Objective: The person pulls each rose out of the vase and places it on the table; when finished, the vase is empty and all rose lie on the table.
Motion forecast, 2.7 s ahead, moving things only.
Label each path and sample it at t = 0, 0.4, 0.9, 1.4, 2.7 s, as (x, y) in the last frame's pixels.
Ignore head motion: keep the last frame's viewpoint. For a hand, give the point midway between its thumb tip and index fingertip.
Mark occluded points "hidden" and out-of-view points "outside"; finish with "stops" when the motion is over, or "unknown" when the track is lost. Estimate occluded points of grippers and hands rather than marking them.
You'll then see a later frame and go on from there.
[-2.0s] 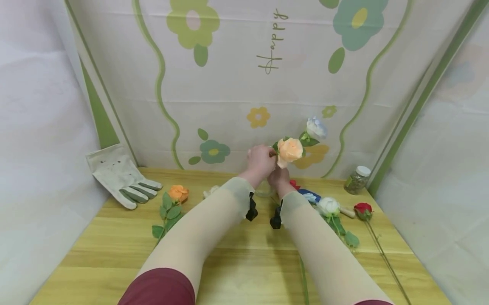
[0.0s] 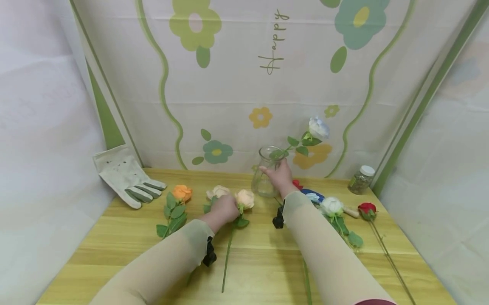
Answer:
pale blue rose: (296, 147) (296, 147) (295, 146) (297, 137) (133, 209)
left hand: (232, 214) (250, 168) (288, 150) (288, 141) (127, 217)

